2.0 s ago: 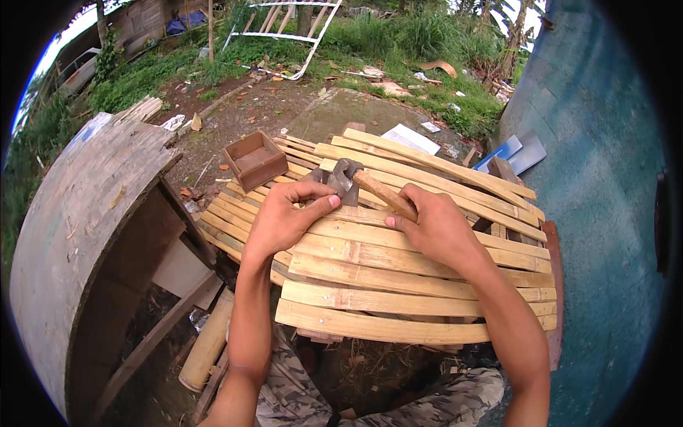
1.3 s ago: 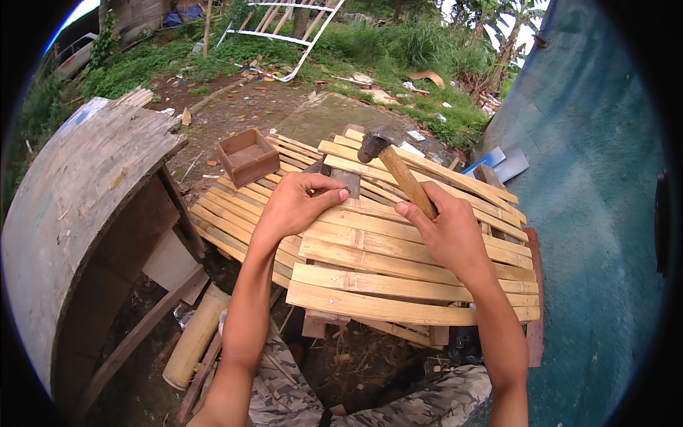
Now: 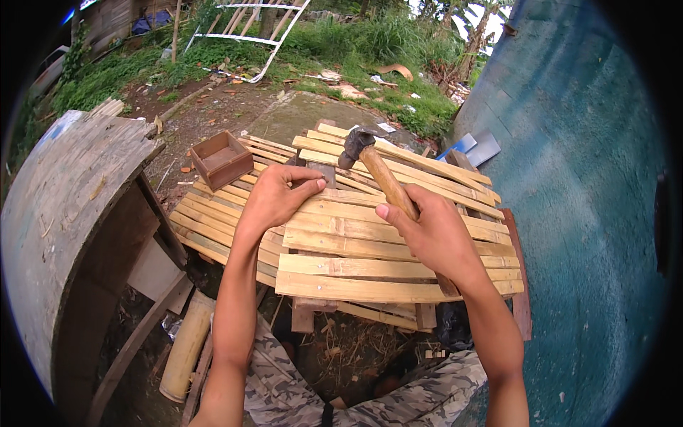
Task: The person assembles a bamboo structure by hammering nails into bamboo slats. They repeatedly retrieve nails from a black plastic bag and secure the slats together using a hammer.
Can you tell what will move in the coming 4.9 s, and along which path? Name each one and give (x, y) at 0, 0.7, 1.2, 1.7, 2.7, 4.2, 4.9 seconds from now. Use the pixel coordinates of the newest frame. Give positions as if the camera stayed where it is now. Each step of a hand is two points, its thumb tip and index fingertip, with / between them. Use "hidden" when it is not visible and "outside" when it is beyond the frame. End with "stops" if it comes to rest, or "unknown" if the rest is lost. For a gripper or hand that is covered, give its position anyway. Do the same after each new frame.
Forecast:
claw hammer with wooden handle: (393, 192) (389, 173) (376, 195) (385, 170) (396, 150) (394, 166) (390, 166)
right hand: (380, 210)/(403, 217) (373, 191)/(390, 201) (367, 203)/(388, 208) (370, 186)/(392, 196) (374, 175)/(397, 187) (376, 181)/(395, 189) (371, 187)/(393, 196)

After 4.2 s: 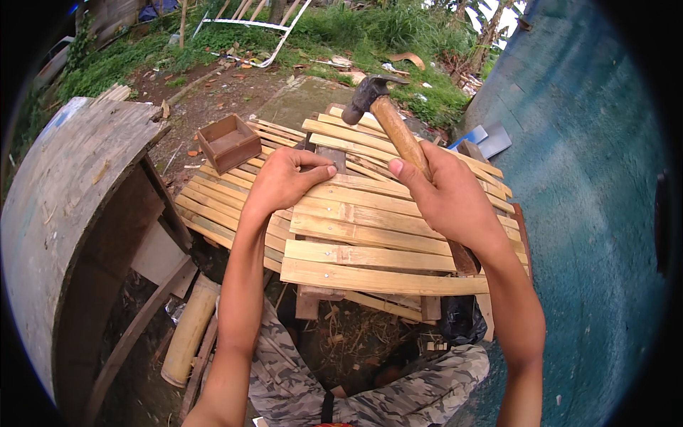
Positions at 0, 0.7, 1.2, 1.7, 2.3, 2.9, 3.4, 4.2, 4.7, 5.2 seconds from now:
claw hammer with wooden handle: (408, 153) (404, 152) (390, 178) (393, 172) (403, 157) (392, 179) (412, 156) (404, 159) (418, 142) (444, 109)
left hand: (333, 172)/(327, 167) (334, 173)/(328, 168) (334, 173)/(329, 170) (336, 173)/(332, 169) (319, 166)/(303, 184) (322, 174)/(322, 183) stops
right hand: (389, 168)/(407, 177) (383, 173)/(405, 184) (376, 191)/(402, 196) (378, 186)/(403, 198) (389, 166)/(409, 178) (383, 184)/(405, 195) (402, 166)/(422, 180) (392, 173)/(413, 178) (410, 161)/(425, 175) (437, 122)/(435, 143)

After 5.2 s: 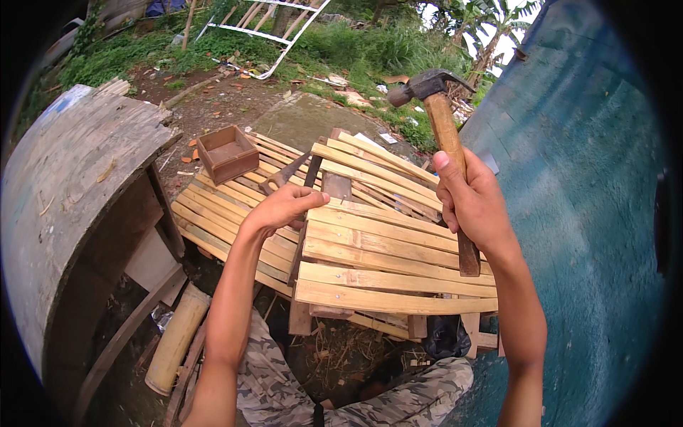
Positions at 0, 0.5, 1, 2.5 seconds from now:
claw hammer with wooden handle: (449, 148) (459, 157) (415, 184) (424, 176)
right hand: (442, 160)/(438, 178) (431, 169)/(426, 185) (394, 195)/(401, 204) (415, 186)/(421, 204)

